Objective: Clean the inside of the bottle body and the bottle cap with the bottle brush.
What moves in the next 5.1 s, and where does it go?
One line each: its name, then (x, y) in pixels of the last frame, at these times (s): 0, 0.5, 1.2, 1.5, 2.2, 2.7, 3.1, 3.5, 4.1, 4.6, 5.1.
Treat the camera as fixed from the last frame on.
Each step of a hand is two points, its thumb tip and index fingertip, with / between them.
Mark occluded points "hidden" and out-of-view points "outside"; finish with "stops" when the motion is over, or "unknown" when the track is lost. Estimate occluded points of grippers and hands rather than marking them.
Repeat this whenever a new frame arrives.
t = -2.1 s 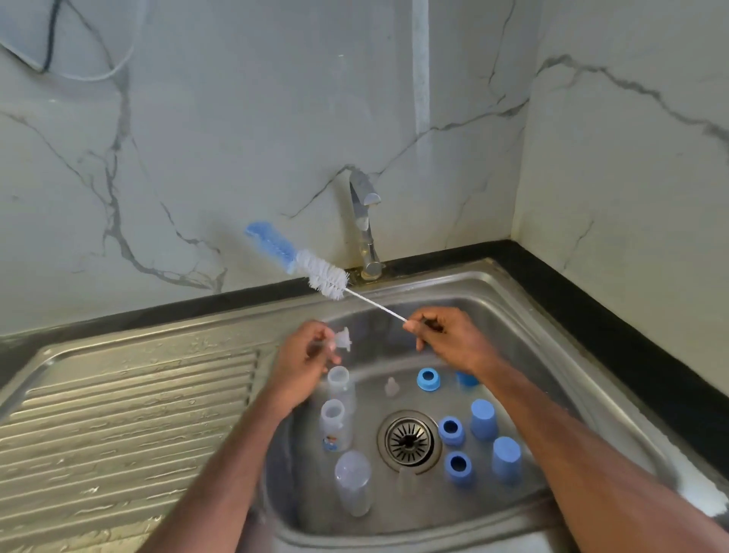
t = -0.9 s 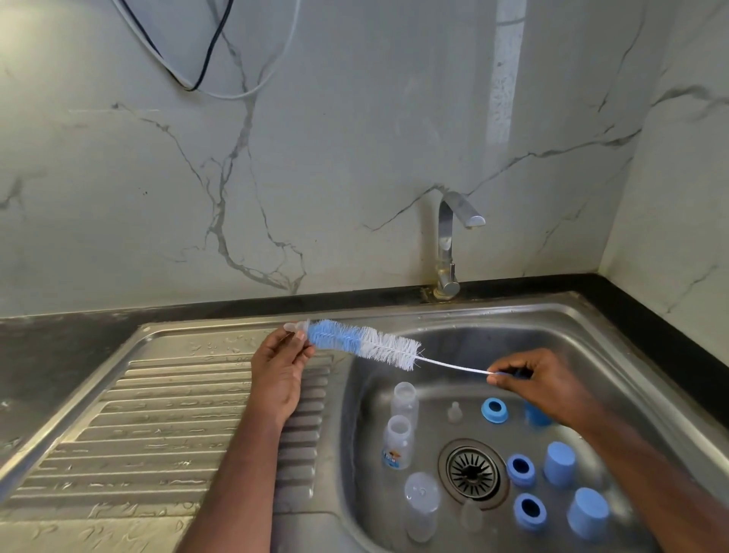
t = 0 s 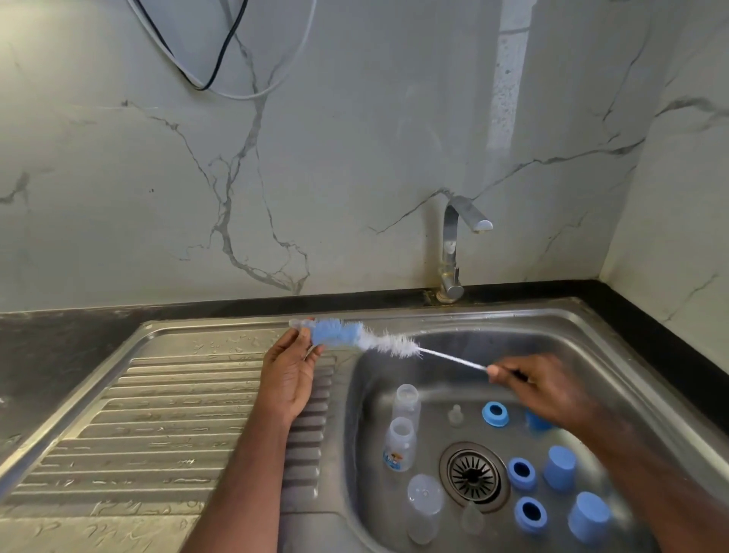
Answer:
blue and white bottle brush: (391, 343) (388, 340) (377, 350) (374, 351) (382, 324) (385, 318) (376, 319) (378, 319) (404, 309) (387, 326) (396, 333)
clear bottle nipple: (302, 326) (301, 323) (294, 319) (288, 320) (353, 335) (399, 345) (404, 349) (408, 350) (393, 344) (371, 332) (386, 339)
left hand: (311, 331)/(313, 326) (311, 329)/(313, 326) (300, 323)/(300, 321) (295, 324)/(296, 317) (384, 347)/(392, 346) (393, 344)/(401, 340) (400, 346)/(409, 347) (403, 348)/(413, 348) (389, 344)/(400, 336) (375, 335)/(379, 333) (385, 344)/(392, 340)
right hand: (485, 368)/(494, 386) (488, 372)/(493, 386) (467, 394)/(479, 418) (473, 389)/(479, 407) (474, 378)/(471, 386) (476, 376)/(475, 384) (463, 377)/(463, 387) (465, 378)/(465, 388) (482, 375)/(481, 384) (476, 382)/(478, 393) (482, 388)/(486, 400)

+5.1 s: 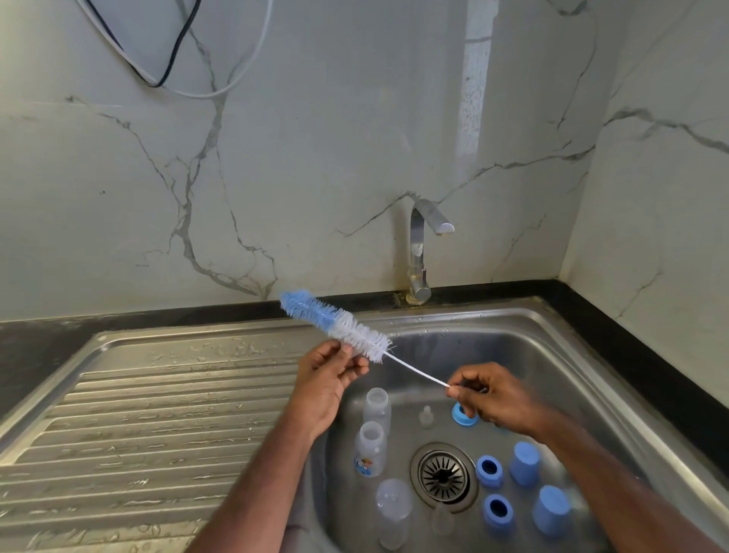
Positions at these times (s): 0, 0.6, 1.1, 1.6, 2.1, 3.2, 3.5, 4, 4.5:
blue and white bottle brush: (362, 336) (352, 323) (354, 327) (356, 329) (352, 317) (356, 328) (361, 333) (390, 310) (403, 331)
clear bottle nipple: (353, 343) (372, 351) (338, 335) (359, 345) (380, 354) hidden hidden (395, 374) (420, 459)
left hand: (352, 349)/(358, 344) (370, 353)/(375, 342) (338, 341)/(336, 334) (361, 355)/(366, 344) (376, 359)/(380, 349) (364, 355)/(365, 344) (353, 350)/(351, 341) (398, 380)/(398, 368) (417, 457)/(431, 442)
right hand: (448, 389)/(452, 401) (435, 384)/(437, 397) (438, 389)/(440, 401) (437, 392)/(442, 408) (432, 383)/(432, 397) (436, 392)/(440, 406) (443, 394)/(448, 409) (462, 372)/(460, 381) (479, 379)/(480, 388)

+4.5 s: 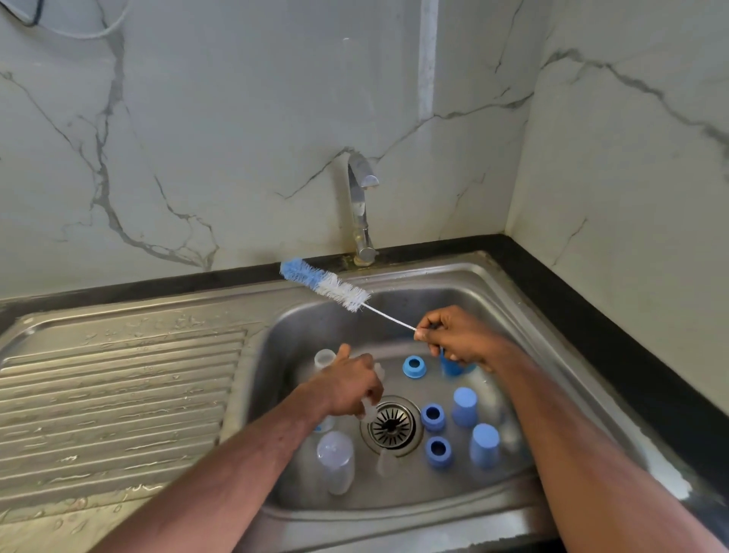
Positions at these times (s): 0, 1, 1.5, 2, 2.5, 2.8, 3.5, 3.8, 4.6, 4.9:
blue and white bottle brush: (343, 292) (337, 302) (340, 302) (337, 297) (338, 290) (322, 262) (305, 317) (309, 310) (297, 311) (300, 300)
clear bottle nipple: (368, 412) (366, 424) (356, 422) stops
blue bottle screw ring: (433, 417) (433, 417) (433, 417) (435, 418) (424, 377) (304, 307) (214, 303) (225, 305) (218, 298) (218, 298)
left hand: (363, 411)/(377, 396) (368, 417)/(379, 409) (354, 424)/(366, 408) (434, 415)/(434, 391) (429, 389)/(422, 376) (298, 307)/(312, 309) (210, 303)/(222, 297) (219, 303)/(234, 299) (214, 298)/(228, 294) (216, 299)/(224, 299)
right hand: (418, 333)/(418, 341) (413, 339)/(414, 345) (416, 339)/(415, 346) (412, 336)/(413, 342) (413, 332)/(412, 338) (401, 322)/(399, 325) (397, 348)/(396, 354) (400, 331)/(399, 339) (387, 321)/(410, 342) (393, 310)/(400, 316)

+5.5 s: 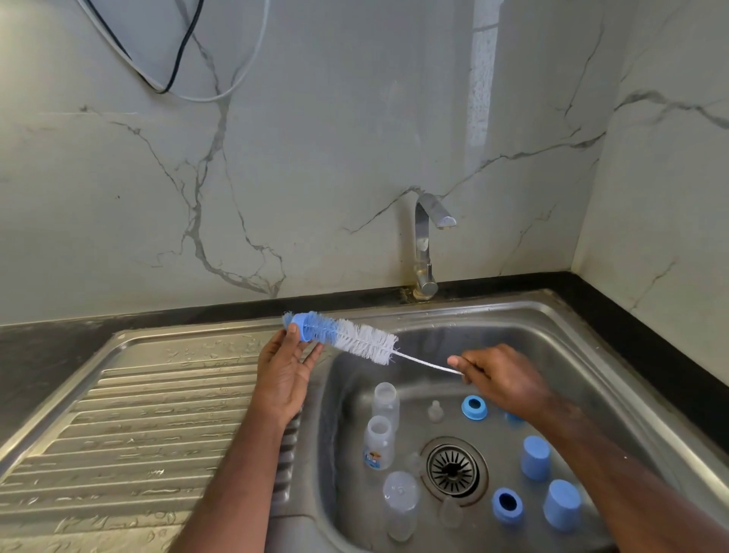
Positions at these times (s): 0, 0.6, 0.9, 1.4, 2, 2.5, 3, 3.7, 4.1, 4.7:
blue and white bottle brush: (367, 341) (351, 348) (359, 338) (358, 332) (358, 337) (360, 316) (360, 324) (358, 320) (359, 320) (359, 313)
blue bottle screw ring: (302, 326) (289, 327) (292, 329) (288, 326) (281, 322) (338, 333) (333, 334) (364, 342) stops
left hand: (303, 326)/(307, 322) (293, 325)/(296, 322) (291, 326)/(295, 326) (289, 329)/(294, 322) (286, 325)/(282, 320) (337, 340)/(339, 327) (331, 334)/(335, 321) (372, 348)/(367, 332) (369, 345)/(365, 328) (364, 343)/(362, 324)
right hand: (451, 359)/(468, 380) (446, 368)/(459, 394) (460, 347)/(473, 355) (457, 351)/(469, 359) (459, 362)/(476, 382) (448, 361)/(472, 382) (452, 364)/(477, 384) (447, 363)/(472, 382) stops

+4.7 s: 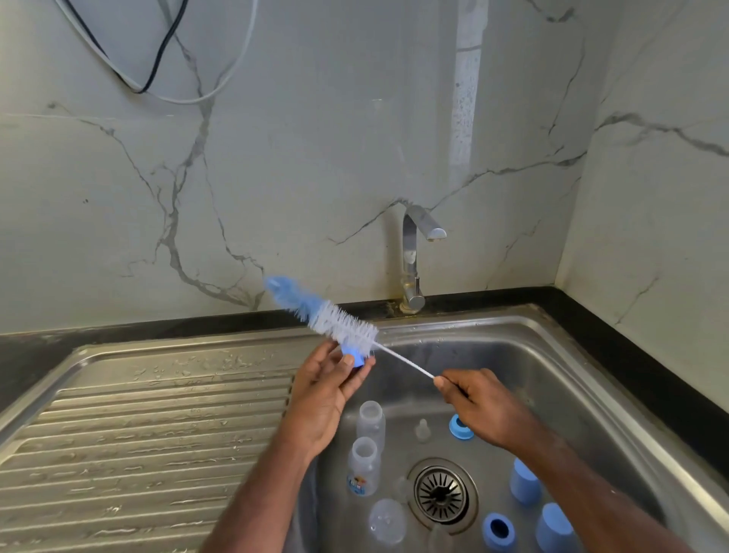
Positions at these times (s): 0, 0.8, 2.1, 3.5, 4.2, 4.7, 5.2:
blue and white bottle brush: (345, 327) (338, 321) (342, 317) (347, 309) (352, 310) (342, 321) (354, 334)
blue bottle screw ring: (353, 355) (368, 360) (342, 346) (363, 349) (357, 348) (356, 347) (343, 348)
left hand: (349, 359)/(347, 339) (367, 361)/(370, 349) (344, 350)/(348, 337) (366, 358)/(369, 344) (355, 353)/(361, 341) (356, 353)/(361, 339) (346, 348)/(348, 333)
right hand: (438, 379)/(460, 404) (426, 383)/(440, 408) (430, 382)/(423, 396) (429, 384)/(425, 402) (429, 385)/(426, 410) (433, 387)/(431, 410) (448, 390)/(451, 416)

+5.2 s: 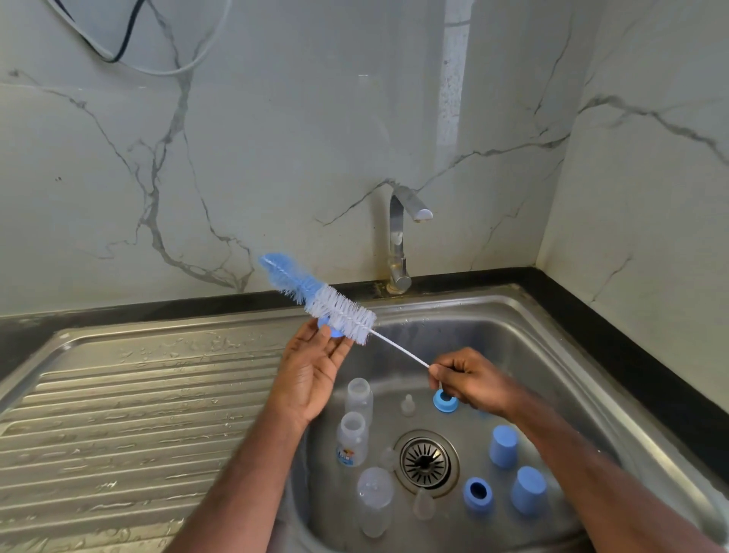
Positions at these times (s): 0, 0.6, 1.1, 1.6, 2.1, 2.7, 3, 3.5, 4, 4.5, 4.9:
blue and white bottle brush: (342, 314) (376, 302) (401, 320) (393, 325) (397, 321) (359, 320) (351, 339) (345, 344) (334, 337) (332, 342) (332, 335)
blue bottle screw ring: (331, 327) (389, 363) (477, 427) (470, 442) stops
blue bottle cap: (503, 446) (503, 446) (503, 446) (503, 446) (506, 446) (303, 335) (257, 327) (276, 330) (262, 328) (264, 327) (257, 321)
left hand: (335, 327)/(336, 312) (394, 375)/(392, 350) (467, 434)/(470, 421) (456, 450)/(470, 421) (506, 459)/(509, 429) (287, 332)/(299, 331) (244, 331)/(254, 327) (270, 327)/(276, 324) (260, 326)/(262, 323) (262, 328)/(266, 319) (250, 322)/(260, 309)
right hand: (432, 366)/(435, 390) (466, 354)/(467, 375) (482, 360)/(487, 378) (473, 362)/(477, 380) (480, 366)/(481, 380) (449, 359)/(445, 359) (442, 372)/(434, 363) (442, 364)/(447, 363) (430, 371)/(447, 369) (434, 367)/(451, 365) (429, 374)/(442, 382)

